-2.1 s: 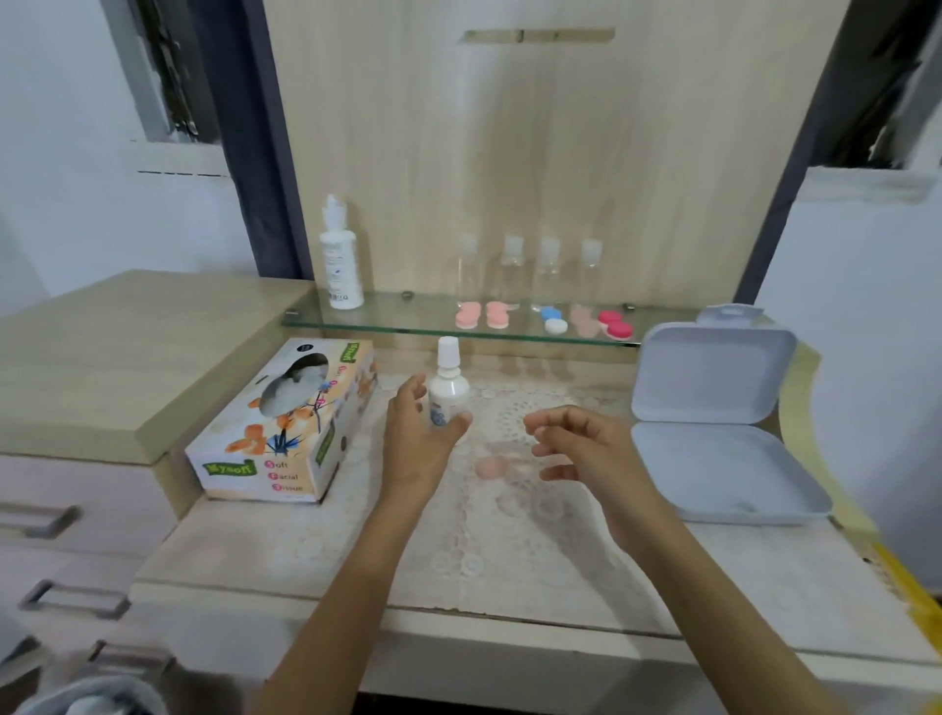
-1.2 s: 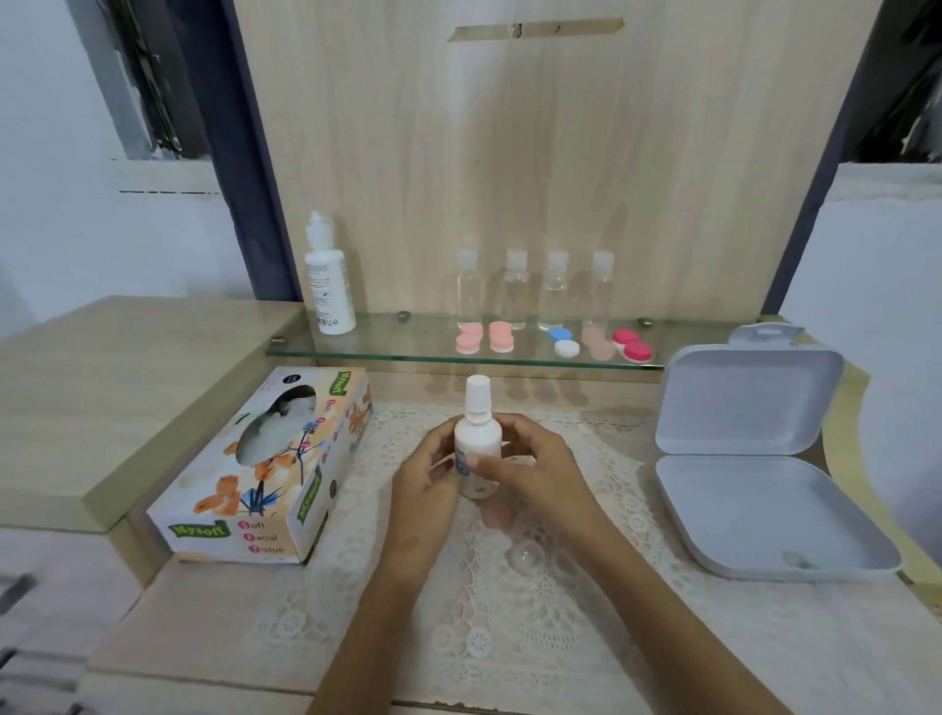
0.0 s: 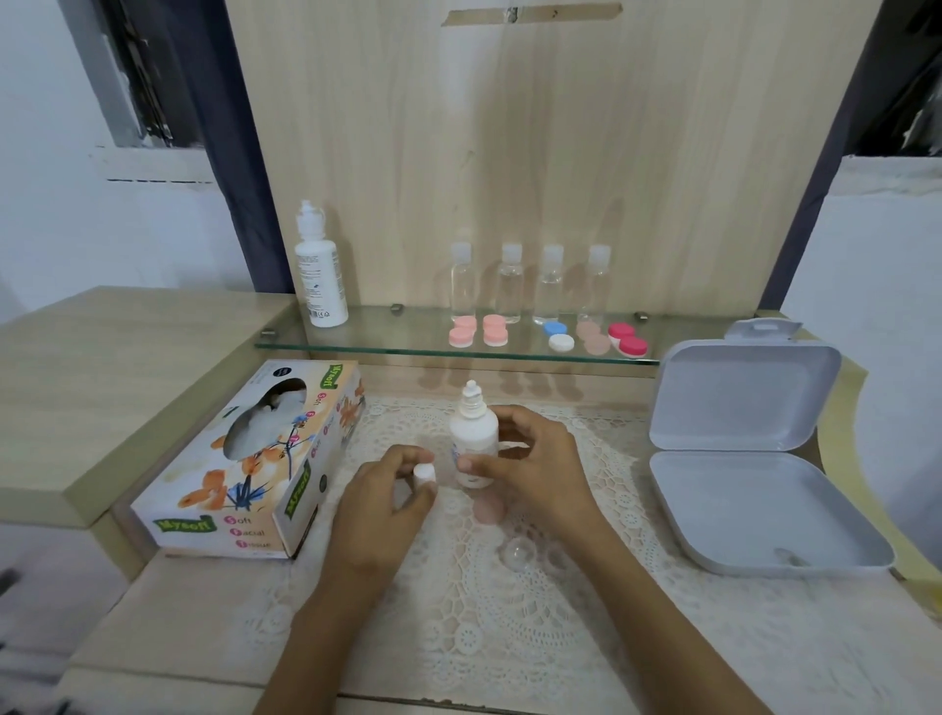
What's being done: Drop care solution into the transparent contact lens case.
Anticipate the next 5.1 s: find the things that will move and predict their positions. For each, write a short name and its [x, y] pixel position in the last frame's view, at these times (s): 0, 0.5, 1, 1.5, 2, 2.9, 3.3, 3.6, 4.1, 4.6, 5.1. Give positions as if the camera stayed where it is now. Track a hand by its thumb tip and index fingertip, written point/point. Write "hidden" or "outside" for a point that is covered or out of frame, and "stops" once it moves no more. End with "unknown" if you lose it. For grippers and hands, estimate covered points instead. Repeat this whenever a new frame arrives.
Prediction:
small white dropper bottle: [474, 439] [604, 471] [608, 497] [604, 500] [600, 503] [605, 500] [592, 500] [572, 501] [574, 502] [578, 501] [583, 464]
left hand: [433, 481]/[435, 459] [431, 488]/[433, 457] [436, 483]/[435, 448] [526, 577]/[529, 536] [525, 572]/[527, 534] [523, 573]/[525, 535] [523, 573]/[526, 535] [522, 575]/[527, 537] [523, 572]/[527, 535] [522, 571]/[528, 535] [513, 566]/[519, 524]
right hand: [456, 465]/[473, 414] [577, 508]/[594, 445] [603, 520]/[603, 468] [610, 520]/[602, 474] [616, 499]/[604, 474] [633, 490]/[611, 473] [606, 507]/[597, 471] [590, 497]/[582, 475] [598, 485]/[582, 473] [604, 493]/[591, 473] [561, 493]/[585, 435]

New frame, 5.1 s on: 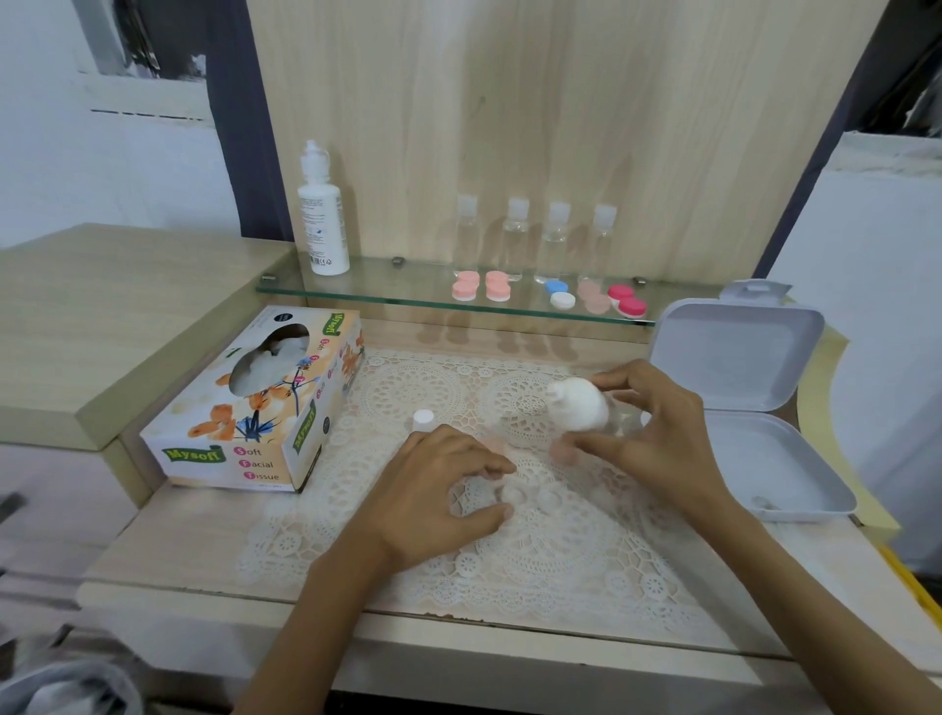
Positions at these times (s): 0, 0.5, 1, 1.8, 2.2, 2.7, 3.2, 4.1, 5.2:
small white dropper bottle: [584, 407] [485, 378] [468, 387] stops
white bottle cap: [424, 422] [424, 422] [421, 425] [476, 319] [474, 328] stops
pale pink lens case lid: [493, 447] [493, 447] [493, 447] [493, 447] [493, 447] [493, 447] [497, 458] [514, 491] [518, 488]
left hand: [512, 502]/[518, 466] [428, 433]/[431, 390] [427, 428]/[428, 404] [484, 317]/[478, 295] [481, 334]/[477, 308] [493, 447]/[511, 422] [495, 465]/[511, 447] [524, 495]/[538, 479] [533, 501]/[533, 462]
right hand: [559, 438]/[585, 385] [467, 396]/[488, 363] [450, 413]/[468, 374] [573, 430]/[566, 417] [579, 443]/[567, 412] [538, 456]/[541, 429] [532, 512]/[538, 481] [530, 505]/[534, 474] [529, 506]/[534, 475]

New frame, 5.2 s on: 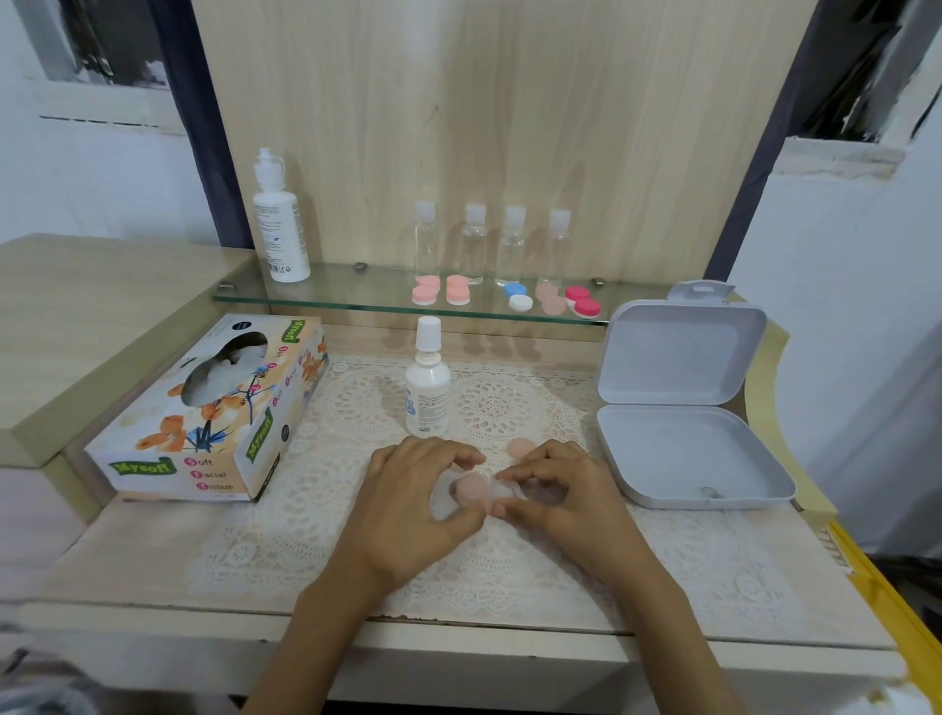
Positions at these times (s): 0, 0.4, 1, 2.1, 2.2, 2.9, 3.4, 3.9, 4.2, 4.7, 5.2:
pale pink lens case lid: [520, 448] [520, 448] [520, 448] [520, 448] [520, 448] [520, 448] [520, 449] [523, 463] [503, 487] stops
right hand: [485, 505]/[491, 475] [488, 505]/[493, 473] [487, 506]/[491, 474] [485, 507]/[489, 474] [484, 508]/[490, 475] [484, 507]/[491, 475] [542, 466]/[516, 431] [519, 460]/[511, 448] [495, 490]/[491, 472] [480, 506]/[492, 463] [477, 504]/[501, 486]

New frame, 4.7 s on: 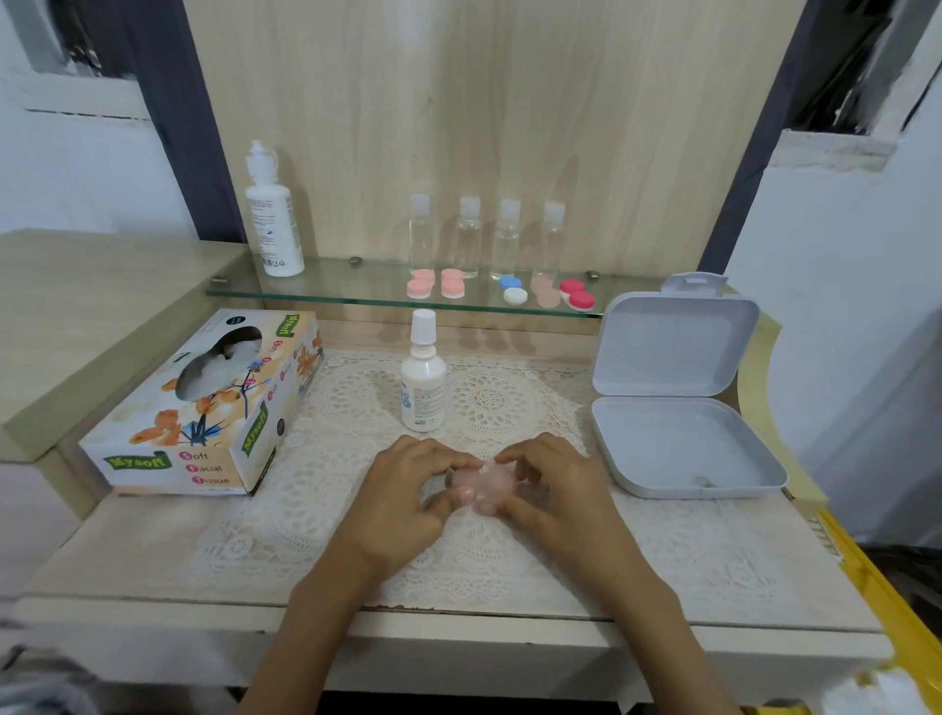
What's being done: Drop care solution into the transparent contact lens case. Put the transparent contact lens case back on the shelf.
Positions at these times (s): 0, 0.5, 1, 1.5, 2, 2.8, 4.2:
transparent contact lens case: [481, 484] [481, 486] [481, 487] [483, 487] [483, 485] [492, 470] [481, 286]
pale pink lens case lid: [465, 481] [465, 482] [464, 483] [467, 482] [466, 482] [481, 458] [479, 276]
left hand: [475, 488]/[486, 458] [473, 489]/[484, 461] [474, 490]/[488, 462] [476, 490]/[487, 461] [476, 489]/[484, 461] [477, 486]/[468, 435] [467, 488]/[463, 421]
right hand: [476, 497]/[488, 454] [473, 495]/[497, 478] [480, 494]/[494, 476] [484, 494]/[491, 477] [489, 490]/[481, 462] [494, 479]/[502, 473] [482, 287]/[501, 283]

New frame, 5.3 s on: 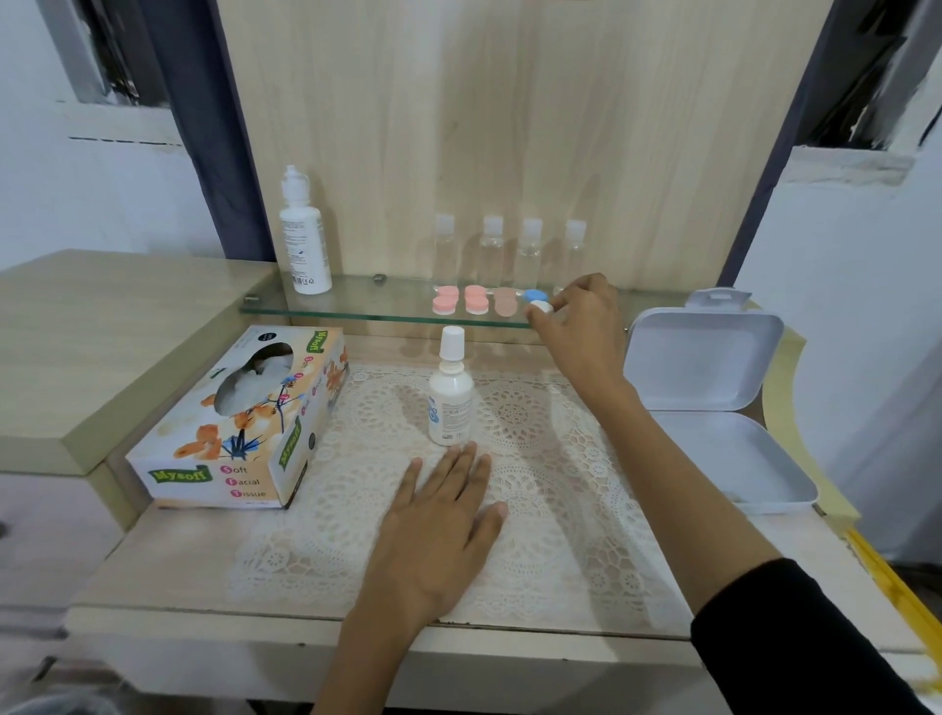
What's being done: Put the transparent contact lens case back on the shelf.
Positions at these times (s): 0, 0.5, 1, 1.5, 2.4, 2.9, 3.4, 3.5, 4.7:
blue and white contact lens case: [537, 302] [520, 433] [516, 483] stops
blue lens case lid: [534, 296] [507, 426] [501, 479] stops
white lens case lid: [542, 307] [534, 438] [532, 482] stops
left hand: [500, 502]/[490, 436] [499, 505]/[486, 443] [499, 506]/[487, 443] [497, 507]/[488, 449] [510, 479]/[513, 453] [531, 490]/[501, 447] [513, 491]/[521, 443] [508, 486]/[518, 444] [515, 490]/[504, 464]
right hand: [536, 306]/[550, 313] [522, 444]/[526, 428] [526, 491]/[517, 457] [522, 487]/[515, 463] stops

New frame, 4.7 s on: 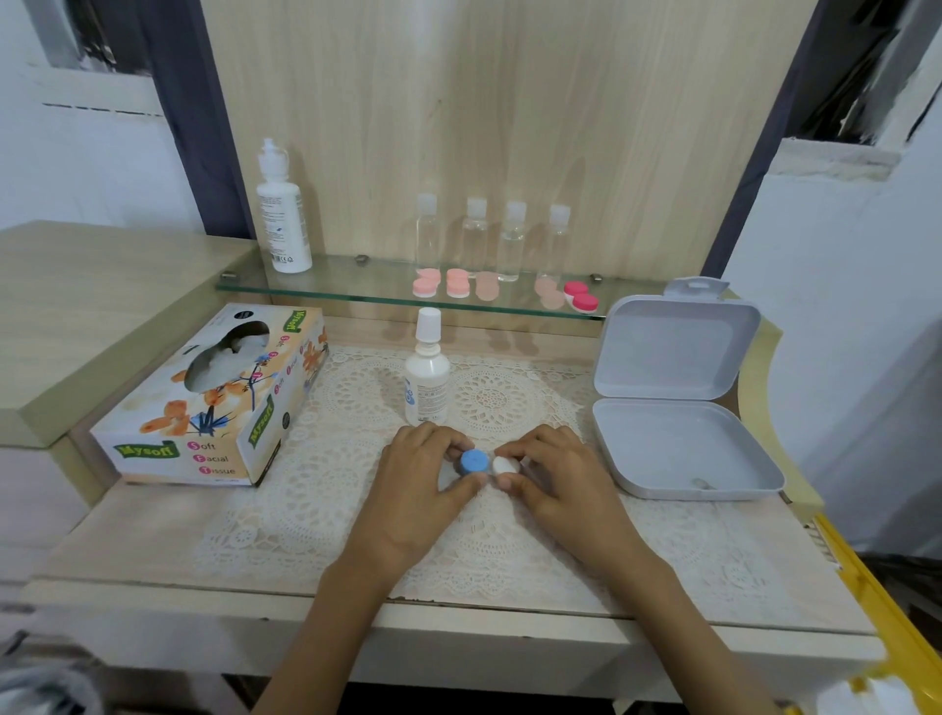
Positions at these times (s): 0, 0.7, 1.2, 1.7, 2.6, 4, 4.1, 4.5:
blue lens case lid: [474, 460] [438, 463] [435, 462] [445, 468] stops
left hand: [487, 473]/[477, 447] [450, 458]/[443, 448] [443, 462]/[446, 438] [478, 469]/[475, 444] [482, 471]/[479, 448] stops
right hand: [494, 472]/[489, 451] [496, 472]/[491, 454] [495, 471]/[490, 453] [495, 472]/[491, 452] [488, 474]/[500, 463] [487, 476]/[493, 427] [485, 474]/[496, 439] [485, 474]/[495, 421]

